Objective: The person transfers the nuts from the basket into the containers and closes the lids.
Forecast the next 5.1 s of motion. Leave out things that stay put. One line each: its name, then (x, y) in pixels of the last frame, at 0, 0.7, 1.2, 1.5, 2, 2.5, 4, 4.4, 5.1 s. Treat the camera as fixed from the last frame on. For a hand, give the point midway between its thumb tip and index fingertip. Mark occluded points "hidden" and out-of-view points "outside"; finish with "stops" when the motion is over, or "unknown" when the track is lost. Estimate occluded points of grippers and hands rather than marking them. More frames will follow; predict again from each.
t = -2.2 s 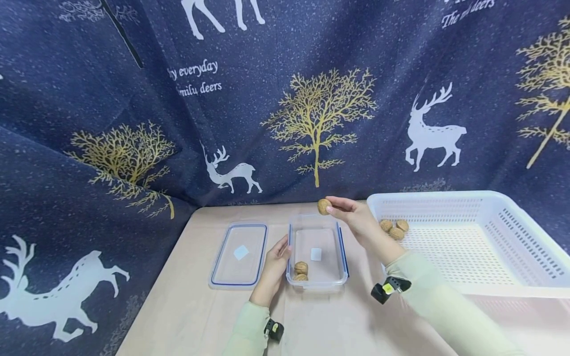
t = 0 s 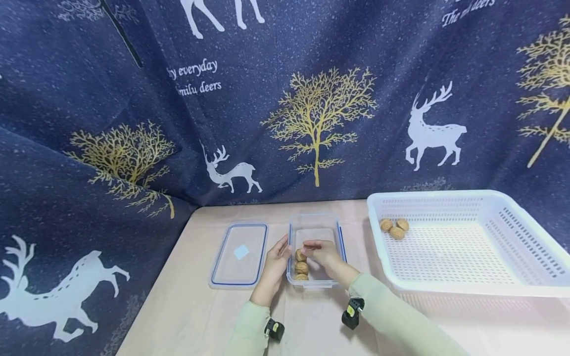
right hand: (302, 248) (302, 234) (307, 218) (317, 204) (333, 191) (348, 182) (396, 197) (406, 207) (407, 221)

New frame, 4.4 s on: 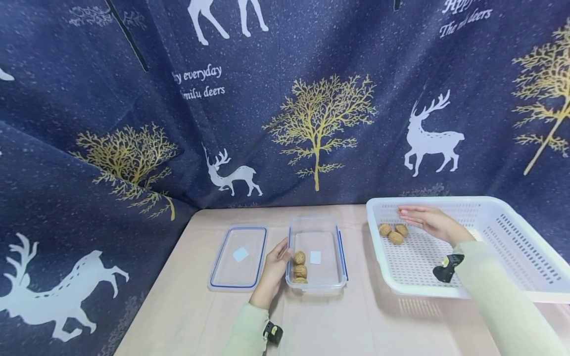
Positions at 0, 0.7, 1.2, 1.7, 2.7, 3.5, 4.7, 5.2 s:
brown walnut: (402, 230) (402, 230) (402, 233) (402, 234) (402, 223) (393, 209) (367, 193) (354, 195)
right hand: (404, 212) (406, 225) (405, 231) (403, 233) (405, 224) (396, 207) (372, 191) (358, 192)

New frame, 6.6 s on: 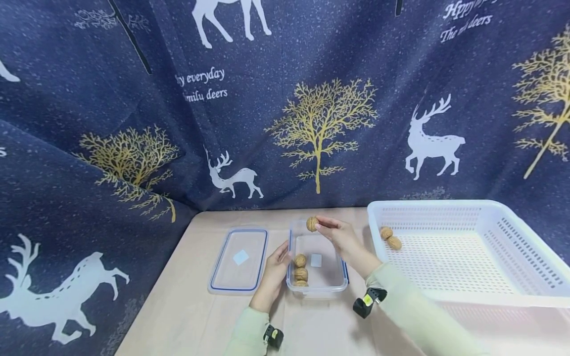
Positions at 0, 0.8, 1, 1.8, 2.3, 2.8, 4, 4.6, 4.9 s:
brown walnut: (313, 223) (304, 239) (303, 241) (300, 249) stops
right hand: (316, 222) (306, 238) (306, 240) (304, 244) (307, 238) (306, 226) (332, 198) (352, 188) (363, 187)

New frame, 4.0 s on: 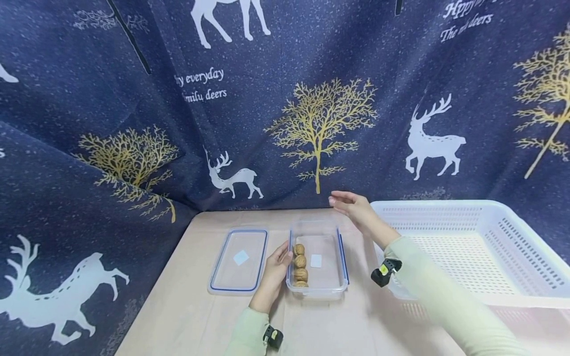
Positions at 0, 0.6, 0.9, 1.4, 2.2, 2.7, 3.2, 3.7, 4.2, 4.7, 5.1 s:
right hand: (331, 198) (352, 188) (362, 187) (377, 191) (385, 206) (389, 219) (388, 230) (386, 234) (386, 234) (388, 228) (392, 223)

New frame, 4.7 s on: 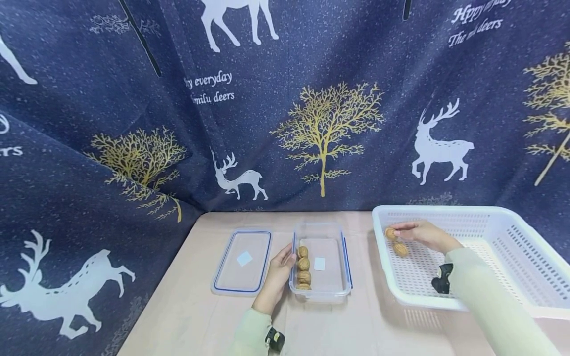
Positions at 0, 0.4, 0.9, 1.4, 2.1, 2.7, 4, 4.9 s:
brown walnut: (391, 233) (393, 229) (394, 225) (392, 218) (384, 207) (373, 202) (333, 217) (313, 232)
right hand: (393, 233) (397, 228) (399, 223) (396, 216) (389, 205) (378, 200) (337, 216) (316, 231)

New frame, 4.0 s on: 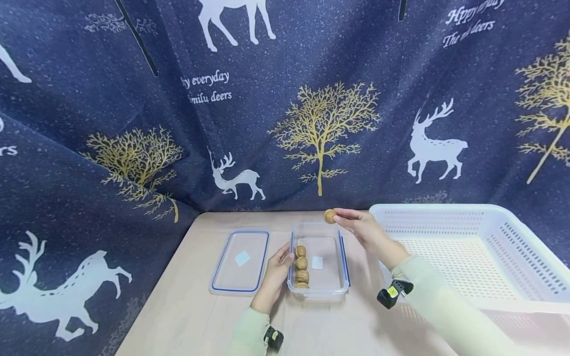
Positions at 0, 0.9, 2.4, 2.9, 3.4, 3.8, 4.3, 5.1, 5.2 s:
brown walnut: (330, 216) (311, 231) (307, 252) (310, 256) stops
right hand: (334, 215) (314, 230) (307, 249) (309, 249) (310, 238) (314, 221) (326, 207) (347, 194) (350, 194)

